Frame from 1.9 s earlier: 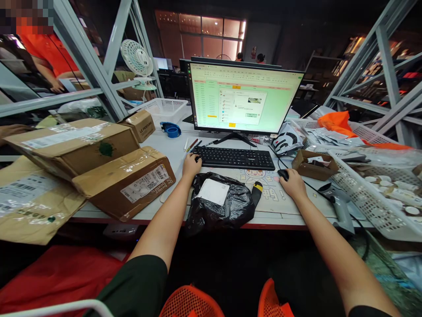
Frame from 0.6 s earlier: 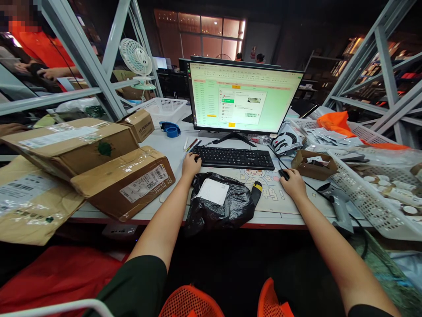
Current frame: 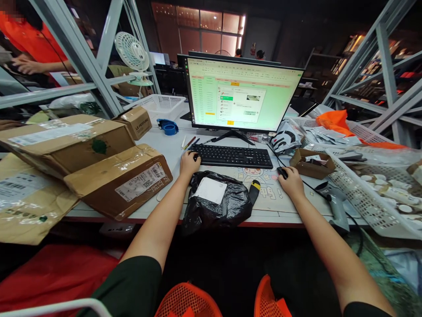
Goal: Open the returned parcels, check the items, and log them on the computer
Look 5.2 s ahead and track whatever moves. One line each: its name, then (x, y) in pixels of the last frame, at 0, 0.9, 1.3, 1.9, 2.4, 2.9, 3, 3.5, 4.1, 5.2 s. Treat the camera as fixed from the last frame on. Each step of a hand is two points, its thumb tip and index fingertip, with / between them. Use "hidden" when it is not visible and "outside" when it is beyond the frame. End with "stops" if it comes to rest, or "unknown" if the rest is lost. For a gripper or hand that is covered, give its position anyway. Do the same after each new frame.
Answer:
left hand: (199, 158)/(198, 154) (209, 165)/(208, 157) (209, 165)/(208, 156) (209, 164)/(207, 156) (207, 163)/(206, 156) (207, 163)/(205, 156) (207, 164)/(205, 156) (207, 163)/(204, 156) (208, 164)/(206, 157) (208, 166)/(208, 157)
right hand: (281, 175)/(280, 169) (279, 175)/(279, 169) (275, 173)/(275, 167) (261, 164)/(261, 158) (279, 176)/(280, 169) (277, 176)/(278, 170) (277, 176)/(278, 170) (277, 176)/(278, 170) (280, 176)/(281, 170) (280, 176)/(281, 169)

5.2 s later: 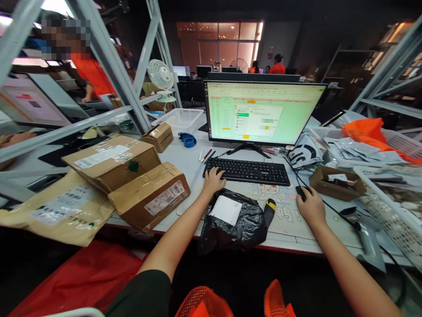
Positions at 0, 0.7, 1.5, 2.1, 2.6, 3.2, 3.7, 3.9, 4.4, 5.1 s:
left hand: (224, 180)/(224, 171) (224, 179)/(224, 171) (224, 179)/(224, 171) (217, 172)/(212, 167) (217, 172)/(211, 166) (215, 172)/(211, 167) (215, 173)/(211, 167) (215, 173)/(211, 167) (209, 170)/(208, 166) (224, 213)/(217, 204)
right hand: (299, 194)/(301, 187) (298, 194)/(299, 187) (299, 195)/(300, 187) (256, 175)/(256, 165) (298, 193)/(300, 185) (295, 193)/(296, 187) (296, 193)/(296, 187) (296, 194)/(296, 187) (296, 194)/(297, 187) (304, 193)/(304, 186)

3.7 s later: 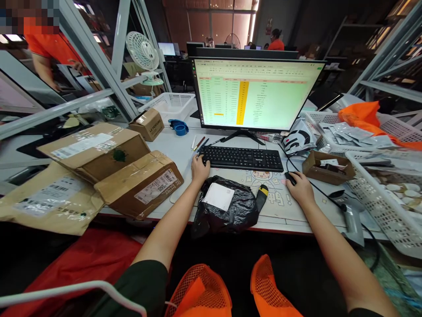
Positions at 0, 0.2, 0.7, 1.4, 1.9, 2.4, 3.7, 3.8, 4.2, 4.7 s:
black plastic mailer bag with white label: (226, 205) (226, 205) (226, 205) (228, 206) (214, 210) (216, 207) (208, 212) (205, 215) (202, 217) (205, 223)
gray barcode scanner: (351, 217) (351, 217) (351, 217) (351, 217) (348, 197) (368, 210) (257, 220) (257, 222) (260, 222) (255, 216)
left hand: (207, 161)/(204, 155) (207, 161)/(204, 155) (202, 158)/(200, 154) (217, 200)/(210, 192) (201, 192)/(200, 190) (203, 186)/(203, 187) (205, 194)/(202, 191) (203, 190)/(204, 193) (197, 191)/(195, 188) (195, 197)/(200, 198)
right hand: (287, 179)/(288, 173) (287, 179)/(288, 173) (288, 179)/(289, 173) (295, 179)/(295, 172) (325, 188)/(332, 185) (347, 210)/(359, 208) (244, 240)/(242, 216) (242, 241)/(241, 216) (243, 244)/(243, 220) (242, 241)/(239, 221)

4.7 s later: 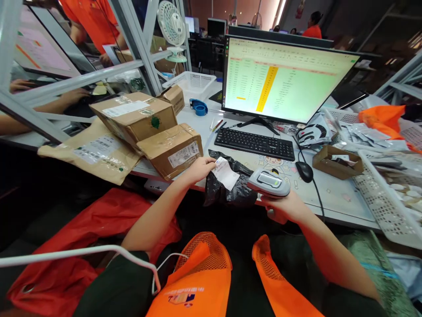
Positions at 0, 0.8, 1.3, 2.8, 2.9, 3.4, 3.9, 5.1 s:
black plastic mailer bag with white label: (230, 181) (222, 185) (223, 186) (238, 170) (241, 169) (217, 184) (208, 182) (246, 180)
gray barcode scanner: (269, 185) (340, 194) stops
yellow and black utility knife: (275, 172) (275, 172) (275, 172) (261, 162) (289, 152) (296, 178) stops
left hand: (218, 164)/(220, 167) (211, 166)/(209, 165) (207, 165)/(205, 168) (247, 154)/(238, 160) (235, 151)/(226, 159) (232, 160)/(220, 160) (219, 165)/(206, 168) (254, 149)/(247, 160)
right hand: (259, 199)/(255, 188) (312, 167)/(310, 167) (272, 154)/(274, 148) (270, 165)/(266, 156) (291, 159)/(290, 153) (262, 175)/(259, 169) (218, 171)/(216, 173) (266, 184)/(260, 183)

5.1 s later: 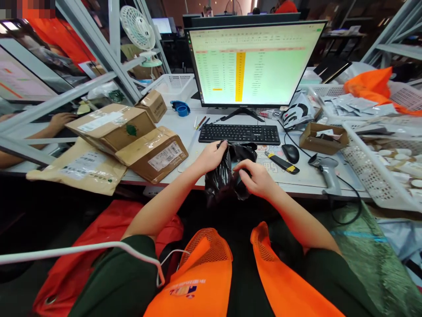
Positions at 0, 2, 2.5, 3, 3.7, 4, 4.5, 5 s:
black plastic mailer bag with white label: (228, 172) outside hidden hidden hidden hidden hidden hidden
stack of white oval packets: hidden hidden (211, 156) (224, 154) (223, 175) (213, 165) (219, 162) (219, 162)
right hand: (241, 173)/(236, 173) outside unknown

